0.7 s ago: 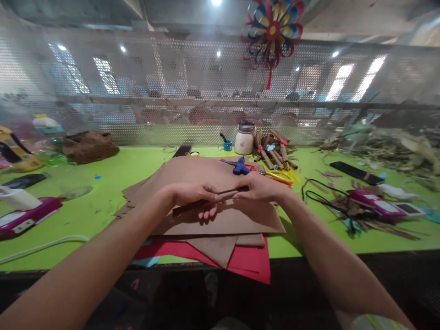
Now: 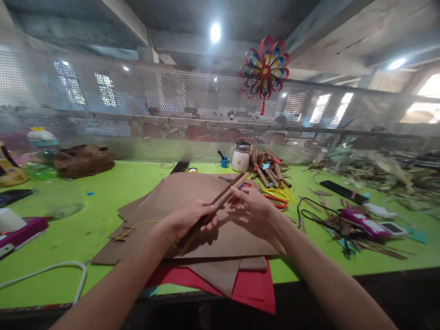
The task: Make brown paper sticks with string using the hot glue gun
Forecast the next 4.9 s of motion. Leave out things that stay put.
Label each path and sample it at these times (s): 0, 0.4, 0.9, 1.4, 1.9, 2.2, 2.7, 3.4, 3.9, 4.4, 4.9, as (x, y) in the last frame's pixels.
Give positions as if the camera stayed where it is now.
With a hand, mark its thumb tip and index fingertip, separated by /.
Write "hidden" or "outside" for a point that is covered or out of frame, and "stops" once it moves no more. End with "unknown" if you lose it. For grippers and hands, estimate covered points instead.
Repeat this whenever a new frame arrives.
rolled brown paper stick: (213, 210) (216, 211) (210, 210) (193, 198) (195, 202) (195, 203) (201, 202) (202, 202) (204, 204) stops
blue hot glue gun: (240, 185) (240, 185) (240, 185) (237, 185) (252, 176) (254, 180) (240, 202) (239, 208) (238, 211) (236, 214) (235, 216)
left hand: (222, 206)/(223, 215) (224, 210)/(221, 227) (214, 207)/(213, 218) (197, 196)/(201, 198) (200, 199)/(202, 208) (202, 201)/(203, 210) (207, 203)/(209, 213) (210, 206)/(210, 210) (209, 209)/(211, 213) (207, 211)/(209, 215) (207, 214)/(211, 214)
right hand: (231, 190)/(231, 199) (228, 194)/(228, 201) (232, 188)/(229, 200) (246, 193)/(243, 187) (251, 183)/(252, 181) (252, 184)/(245, 187) (238, 209)/(237, 222) (234, 216)/(234, 223) (235, 220)/(236, 225) (235, 224)/(236, 229) (234, 226)/(233, 229)

